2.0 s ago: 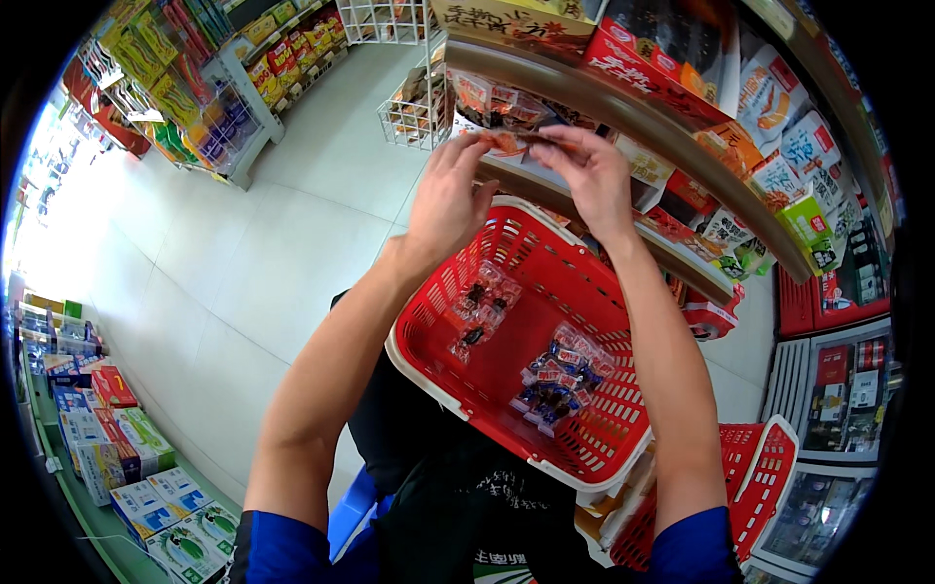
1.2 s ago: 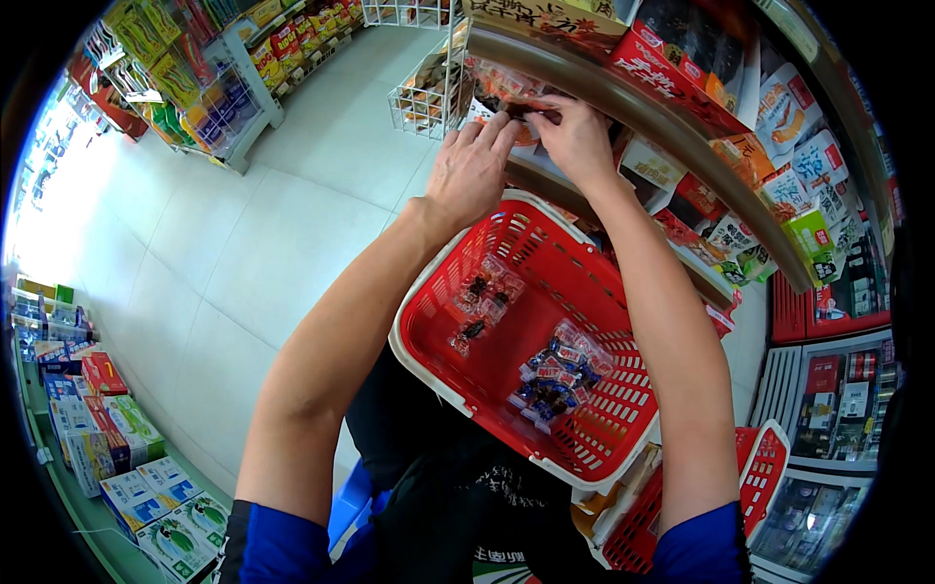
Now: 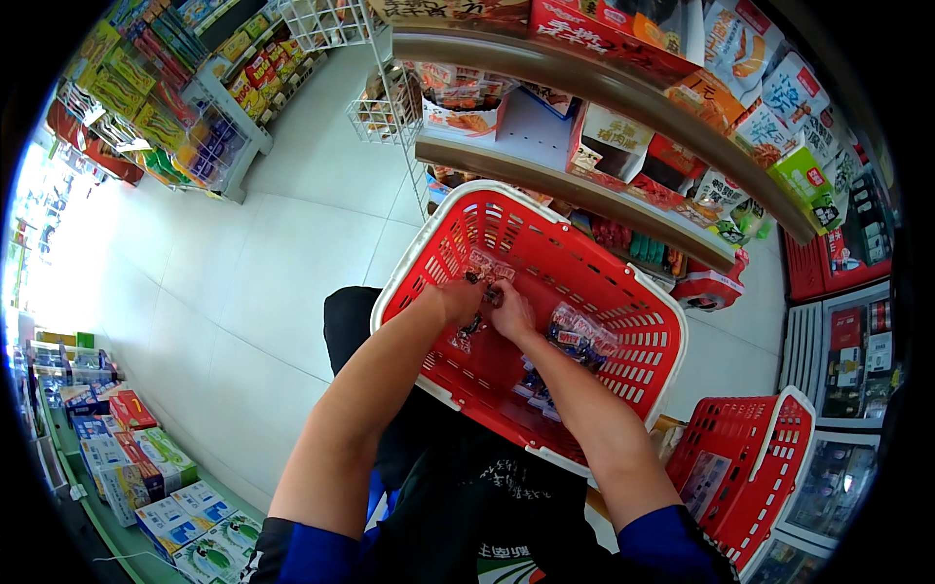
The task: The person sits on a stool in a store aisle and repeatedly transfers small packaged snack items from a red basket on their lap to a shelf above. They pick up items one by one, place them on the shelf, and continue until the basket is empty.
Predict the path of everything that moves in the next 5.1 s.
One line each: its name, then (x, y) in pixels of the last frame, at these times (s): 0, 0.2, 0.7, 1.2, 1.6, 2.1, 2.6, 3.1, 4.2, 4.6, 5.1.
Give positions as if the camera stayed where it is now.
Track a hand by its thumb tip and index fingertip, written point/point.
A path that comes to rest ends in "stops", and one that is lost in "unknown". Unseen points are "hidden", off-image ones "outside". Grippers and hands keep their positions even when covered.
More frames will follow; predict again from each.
clear and orange snack packet: (492, 295) (499, 296) (544, 288) (538, 310) (528, 315) (530, 312) (563, 272) (566, 151) (503, 91) (499, 93) (488, 92)
left hand: (473, 317)/(479, 292) (484, 320)/(486, 291) (524, 260)/(522, 248) (445, 71)/(443, 71) (444, 63)/(445, 62) (445, 106)/(420, 90) (517, 288)/(520, 290) (487, 198)/(484, 156) (464, 153)/(467, 102) (468, 159)/(476, 106) (470, 155)/(476, 102)
right hand: (484, 303)/(494, 290) (488, 303)/(496, 296) (559, 290)/(554, 298) (549, 313)/(543, 317) (540, 316)/(535, 322) (544, 313)/(538, 319) (587, 272)/(574, 272) (574, 164)/(571, 149) (513, 99)/(513, 76) (515, 106)/(515, 88) (503, 99)/(499, 82)

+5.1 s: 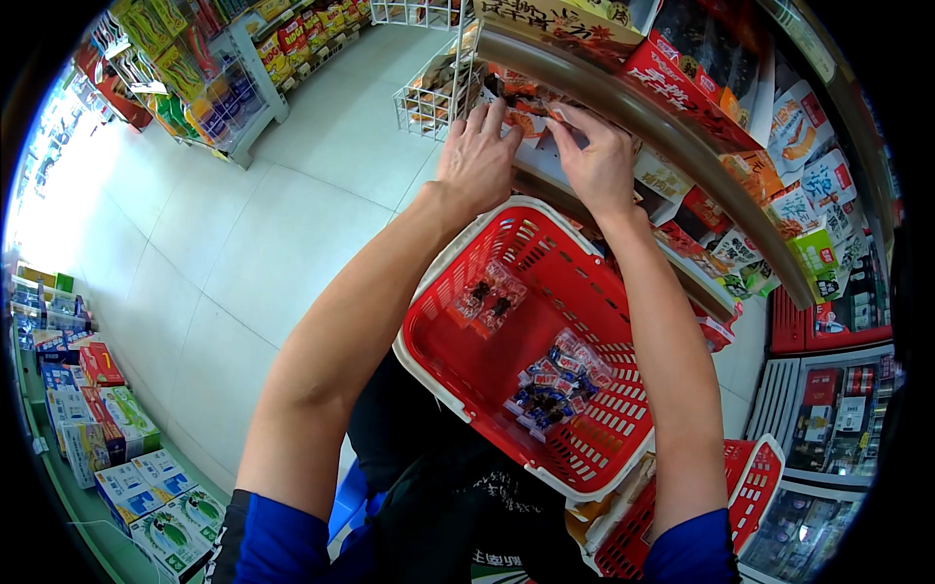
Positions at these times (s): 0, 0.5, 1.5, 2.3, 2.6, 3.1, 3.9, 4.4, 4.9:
clear and orange snack packet: hidden hidden hidden hidden hidden hidden (495, 299) (504, 298) (569, 271)
left hand: (502, 168)/(520, 116) (512, 172)/(517, 113) (518, 164)/(529, 112) (517, 163)/(516, 116) (513, 163)/(514, 115) (509, 161)/(513, 113) (475, 316)/(471, 310) (489, 310)/(483, 292) (533, 271)/(529, 272)
right hand: (555, 121)/(554, 104) (558, 111)/(561, 88) (549, 99)/(552, 88) (547, 106)/(550, 85) (553, 112)/(563, 87) (542, 101)/(556, 91) (491, 302)/(499, 291) (524, 278)/(517, 280) (590, 264)/(578, 254)

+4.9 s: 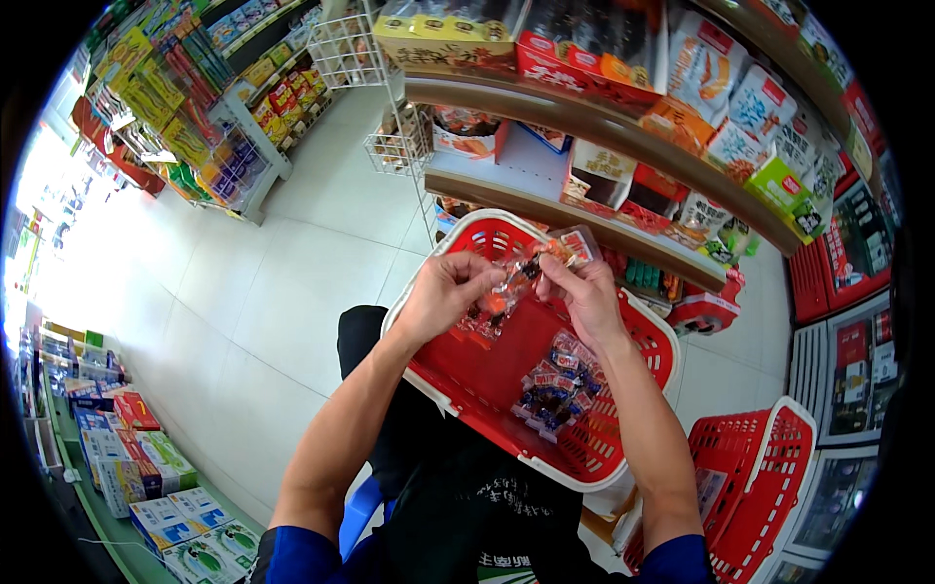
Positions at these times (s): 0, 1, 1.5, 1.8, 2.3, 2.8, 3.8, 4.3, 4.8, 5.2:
clear and orange snack packet: (532, 269) (512, 141) (497, 145) (493, 146) (482, 146) (484, 136) hidden hidden hidden hidden
clear and orange snack packet: hidden (480, 314) (480, 314) (480, 314) (480, 314) (480, 314) (480, 314) (508, 317) (558, 276) (538, 162)
left hand: (499, 274)/(499, 277) (496, 191)/(507, 160) (475, 184)/(481, 151) (474, 183)/(477, 147) (481, 178)/(476, 145) (478, 175)/(472, 141) (502, 292)/(500, 286) (505, 329)/(499, 316) (533, 302)/(534, 302) (483, 202)/(488, 163)
right hand: (546, 257)/(537, 251) (533, 153)/(532, 129) (512, 158)/(499, 131) (518, 161)/(499, 135) (514, 154)/(491, 133) (492, 128)/(491, 118) (516, 318)/(524, 311) (522, 303)/(520, 310) (566, 273)/(560, 273) (557, 173)/(558, 158)

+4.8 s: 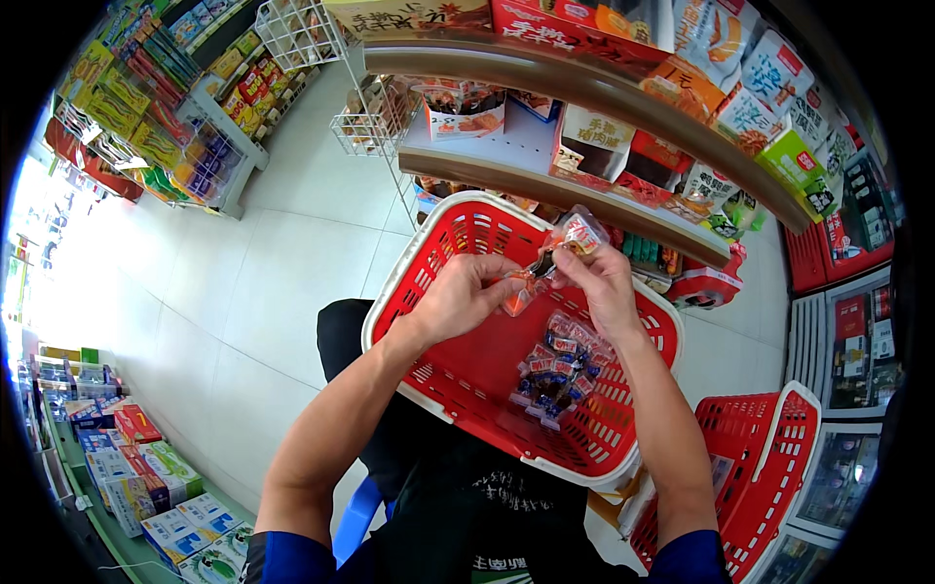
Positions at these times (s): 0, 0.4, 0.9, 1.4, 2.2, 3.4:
clear and orange snack packet: (549, 260) (520, 132) (507, 116) (527, 140) (464, 116) (524, 173)
left hand: (522, 287)/(523, 286) (462, 179)/(464, 136) (458, 159)/(460, 111) (469, 147)/(474, 103) (465, 148)/(462, 120) (435, 156)/(434, 126)
right hand: (558, 253)/(551, 253) (543, 143)/(542, 126) (520, 122)/(521, 105) (542, 151)/(544, 136) (474, 124)/(471, 109) (541, 176)/(539, 163)

